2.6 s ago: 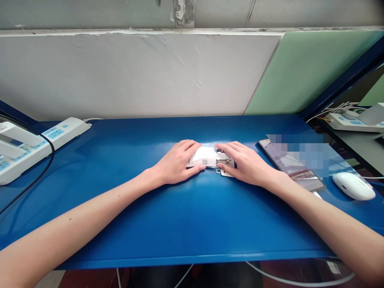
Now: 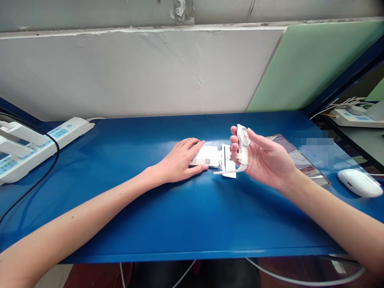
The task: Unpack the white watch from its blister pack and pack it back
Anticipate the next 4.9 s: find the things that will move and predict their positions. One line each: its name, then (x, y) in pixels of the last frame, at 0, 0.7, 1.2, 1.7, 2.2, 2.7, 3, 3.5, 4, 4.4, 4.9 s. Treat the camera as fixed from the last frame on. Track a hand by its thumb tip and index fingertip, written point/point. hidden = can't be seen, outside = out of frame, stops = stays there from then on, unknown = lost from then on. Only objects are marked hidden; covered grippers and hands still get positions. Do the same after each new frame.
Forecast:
white wristwatch: (243, 144) (245, 140) (220, 125) (213, 132) (216, 121) (217, 123) (218, 125) (217, 126) (217, 127) (217, 128) (217, 124)
clear plastic watch pack with header card: (212, 158) (225, 170) stops
left hand: (207, 167)/(206, 143) (244, 179)/(235, 177) (226, 147)/(226, 161) (226, 141)/(239, 157) (223, 135)/(236, 150) (225, 138)/(233, 152) (226, 139)/(234, 153) (224, 140)/(234, 153) (223, 140)/(232, 151) (220, 142)/(230, 150) (213, 129)/(224, 143)
right hand: (245, 130)/(224, 132) (248, 128)/(240, 125) (212, 101)/(202, 104) (209, 110)/(198, 112) (218, 92)/(205, 100) (220, 87)/(203, 104) (222, 85)/(202, 105) (219, 90)/(203, 106) (217, 94)/(203, 107) (220, 95)/(204, 109) (226, 92)/(209, 102)

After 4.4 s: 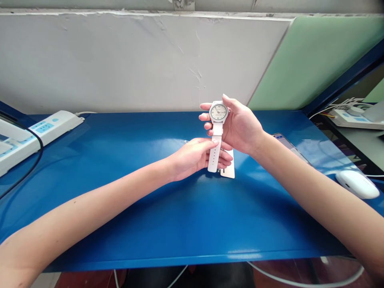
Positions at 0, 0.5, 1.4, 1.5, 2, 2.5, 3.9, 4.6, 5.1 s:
white wristwatch: (217, 126) (218, 122) (221, 121) (221, 121) (220, 122) (220, 125) (217, 125) (229, 123) (232, 106)
left hand: (220, 141)/(231, 150) (214, 127)/(225, 142) (227, 137)/(234, 153) (228, 142)/(236, 153) (228, 148)/(240, 148) (230, 154)/(242, 156) (227, 153)/(238, 154) (224, 130)/(244, 161) (212, 122)/(227, 143)
right hand: (221, 90)/(204, 105) (228, 87)/(209, 98) (215, 104)/(204, 97) (215, 105)/(205, 98) (216, 100)/(203, 101) (218, 91)/(200, 102) (223, 90)/(197, 102) (228, 81)/(219, 105) (239, 71)/(217, 85)

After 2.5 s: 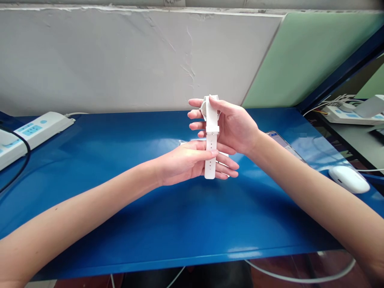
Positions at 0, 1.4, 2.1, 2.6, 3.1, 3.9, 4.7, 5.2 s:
white wristwatch: (212, 124) (210, 124) (221, 122) (224, 104) (202, 127) (221, 149) (216, 147) (218, 146)
clear plastic watch pack with header card: (193, 142) (193, 142) (193, 142) (193, 142) (193, 142) (193, 142) (193, 142) (210, 159)
left hand: (223, 153)/(235, 155) (220, 152)/(231, 153) (216, 129)/(237, 161) (205, 121)/(221, 142) (218, 134)/(219, 144) (218, 153)/(222, 158) (211, 152)/(224, 132) (218, 172)/(213, 142)
right hand: (210, 90)/(191, 101) (214, 88)/(189, 101) (219, 79)/(210, 103) (229, 68)/(209, 83) (193, 107)/(190, 115) (253, 131)/(222, 128) (227, 157)/(215, 148) (232, 150)/(222, 146)

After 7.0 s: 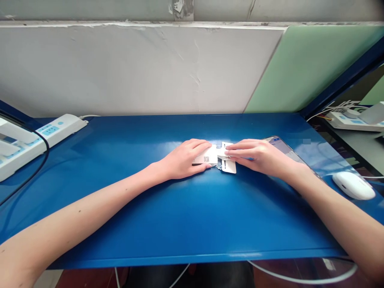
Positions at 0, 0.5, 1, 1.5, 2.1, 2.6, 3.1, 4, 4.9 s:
right hand: (232, 158)/(224, 156) (231, 157)/(227, 156) (222, 158)/(220, 157) (230, 158)/(226, 157) (225, 165)/(221, 166) (219, 174)/(214, 158) (219, 175)/(215, 162) (220, 173)/(215, 159) (220, 173)/(214, 158)

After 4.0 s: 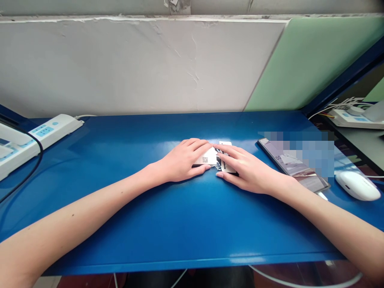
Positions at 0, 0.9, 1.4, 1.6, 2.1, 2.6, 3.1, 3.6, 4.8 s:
right hand: (219, 175)/(214, 159) (219, 174)/(214, 159) (232, 146)/(230, 142) (230, 147)/(228, 142) (230, 144)/(227, 138) (225, 154)/(223, 140) (229, 152)/(227, 152) (221, 161)/(228, 164) (221, 166)/(212, 153)

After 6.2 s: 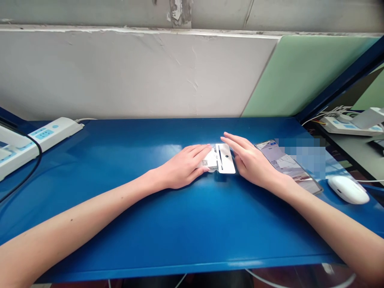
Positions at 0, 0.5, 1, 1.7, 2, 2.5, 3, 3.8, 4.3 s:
white wristwatch: hidden hidden (228, 161) (217, 170) (216, 164) stops
clear plastic watch pack with header card: (212, 159) (218, 156) (225, 161) (216, 173) (216, 167) stops
left hand: (209, 169)/(214, 150) (203, 169)/(215, 145) (198, 168)/(205, 166) (208, 170)/(215, 161) (212, 184)/(211, 155) (210, 187)/(205, 145) unknown
right hand: (234, 153)/(220, 140) (239, 149)/(230, 151) (234, 143)/(232, 144) (218, 176)/(215, 156) (218, 175)/(218, 150) (227, 188)/(218, 148) (225, 191)/(216, 149) (224, 190)/(219, 147) (228, 191)/(220, 148)

